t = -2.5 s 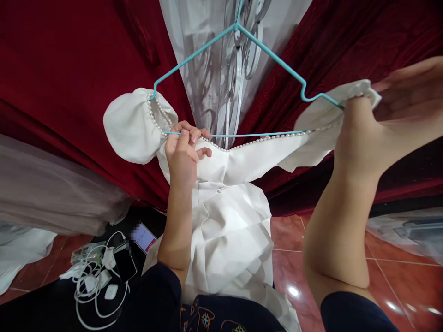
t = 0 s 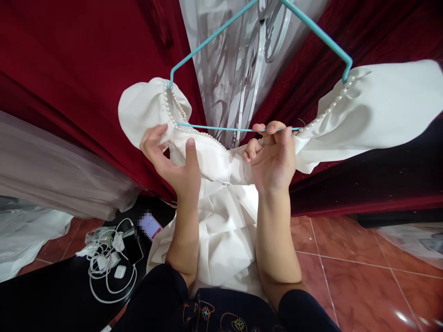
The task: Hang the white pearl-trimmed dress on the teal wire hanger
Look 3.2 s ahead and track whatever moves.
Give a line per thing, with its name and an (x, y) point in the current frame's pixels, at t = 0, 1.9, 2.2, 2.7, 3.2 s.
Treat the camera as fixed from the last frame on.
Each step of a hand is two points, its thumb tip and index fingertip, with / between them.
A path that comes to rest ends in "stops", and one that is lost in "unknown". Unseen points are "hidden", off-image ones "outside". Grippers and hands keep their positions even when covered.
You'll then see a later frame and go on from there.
white pearl-trimmed dress: (225, 212) (233, 211) (232, 210) (234, 224) (229, 217)
teal wire hanger: (260, 76) (243, 72) (242, 68) (262, 74) (274, 73)
left hand: (192, 136)/(172, 129) (186, 124)/(189, 127) (183, 122)/(188, 125) (201, 129)/(207, 130) (140, 120)/(133, 112)
right hand: (284, 127)/(265, 134) (317, 96)/(321, 77) (385, 101)/(378, 112) (280, 129)/(266, 126) (277, 130)/(271, 131)

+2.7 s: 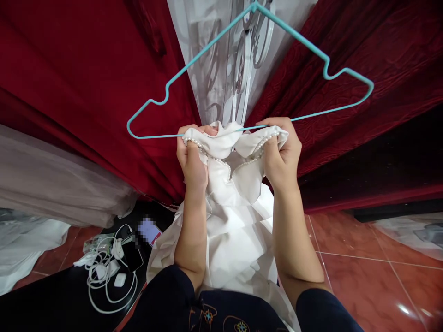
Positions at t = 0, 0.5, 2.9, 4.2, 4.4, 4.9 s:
white pearl-trimmed dress: (232, 226) (226, 219) hidden (223, 207) (222, 209) (229, 221)
teal wire hanger: (251, 81) (262, 79) (247, 82) (250, 80) (249, 81) (242, 82)
left hand: (196, 133)/(202, 134) (136, 127)/(129, 119) (223, 135)/(243, 138) (124, 104)/(136, 85) (132, 122)/(134, 112) (195, 133)/(208, 136)

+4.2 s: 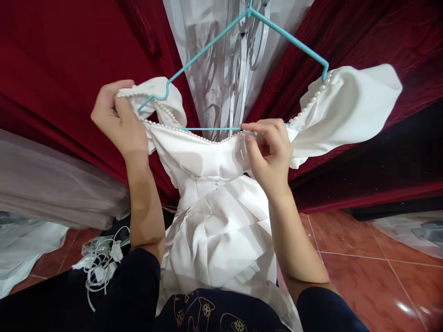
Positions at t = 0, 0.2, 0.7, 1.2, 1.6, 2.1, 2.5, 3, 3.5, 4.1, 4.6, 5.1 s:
white pearl-trimmed dress: (221, 207) (221, 210) (226, 221) (225, 219) (227, 219) (229, 226) (224, 218) (224, 218) (227, 217) (227, 211) (225, 212) (222, 213)
teal wire hanger: (246, 81) (244, 83) (237, 84) (227, 81) (229, 82) (251, 79) (253, 82) (251, 83) (252, 81) (245, 83) (248, 81) (244, 84)
left hand: (121, 106)/(133, 87) (129, 123)/(132, 114) (192, 134)/(205, 137) (181, 136)/(190, 137) (184, 133)/(190, 134) (193, 143)/(202, 139) (115, 133)/(112, 113) (178, 92)/(165, 64) (237, 129)/(250, 131) (225, 136)/(244, 138) (225, 138)/(242, 140) (223, 137)/(241, 137)
right hand: (249, 138)/(241, 129) (251, 137)/(243, 130) (248, 146)/(241, 130) (313, 96)/(310, 87) (330, 130)/(329, 123) (263, 136)/(253, 132) (263, 134)/(255, 131) (262, 134)/(254, 132) (278, 142)/(277, 122) (405, 87)/outside unknown

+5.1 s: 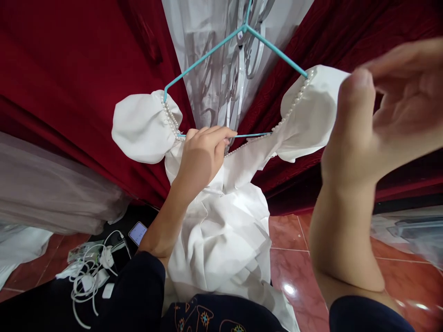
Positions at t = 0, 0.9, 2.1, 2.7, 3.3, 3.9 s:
teal wire hanger: (242, 90) (246, 89) (231, 90) (227, 88) (231, 87) (250, 90)
left hand: (221, 140)/(238, 140) (111, 110)/(125, 95) (187, 132)/(190, 132) (177, 128)/(181, 131) (188, 133)/(192, 131) (139, 145)/(127, 137)
right hand: (358, 74)/(358, 75) (244, 144)/(239, 137) (333, 96)/(322, 95) (312, 103)/(308, 107) (335, 130)/(337, 124) (277, 134)/(266, 130)

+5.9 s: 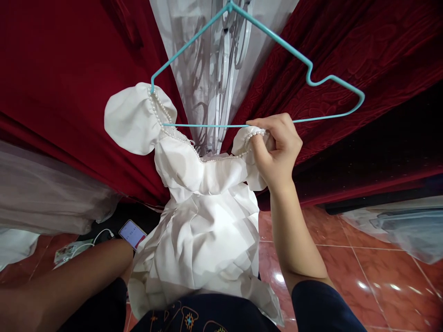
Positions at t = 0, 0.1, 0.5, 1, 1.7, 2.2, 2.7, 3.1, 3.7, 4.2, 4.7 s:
white pearl-trimmed dress: (209, 214) (209, 214) (210, 215) (209, 217) (215, 210) (211, 209) (211, 209) (211, 210) (209, 208) (206, 204) (206, 217)
teal wire hanger: (234, 77) (237, 76) (236, 77) (237, 77) (226, 80) (223, 81) (222, 78) (221, 83) (226, 77) (231, 78) (224, 80)
right hand: (256, 132)/(245, 126) (257, 131)/(244, 126) (257, 131)/(247, 129) (257, 133)/(247, 128) (362, 103)/(372, 104) (328, 85)/(334, 86) (317, 100)/(323, 96) (304, 51)/(297, 55) (230, 136)/(222, 126) (235, 128)/(231, 127) (230, 131)/(226, 127)

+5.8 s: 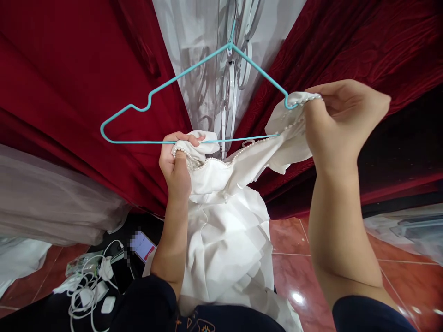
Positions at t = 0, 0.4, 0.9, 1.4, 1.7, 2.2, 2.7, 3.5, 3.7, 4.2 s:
teal wire hanger: (223, 101) (219, 102) (243, 102) (242, 102) (241, 102) (239, 101) (232, 102) stops
left hand: (188, 147)/(186, 143) (186, 145)/(186, 142) (187, 154)/(186, 146) (129, 96)/(110, 92) (161, 95)/(160, 87) (213, 146)/(229, 147) (209, 148)/(226, 148) (209, 148)/(226, 147) (211, 147)/(226, 146) (163, 121)/(161, 108)
right hand: (306, 104)/(296, 96) (321, 131)/(315, 124) (258, 141)/(250, 139) (257, 144)/(250, 141) (254, 143)/(248, 141) (304, 145)/(314, 129) (334, 87)/(342, 74) (299, 93)/(319, 77) (237, 148)/(234, 140) (236, 150)/(225, 141)

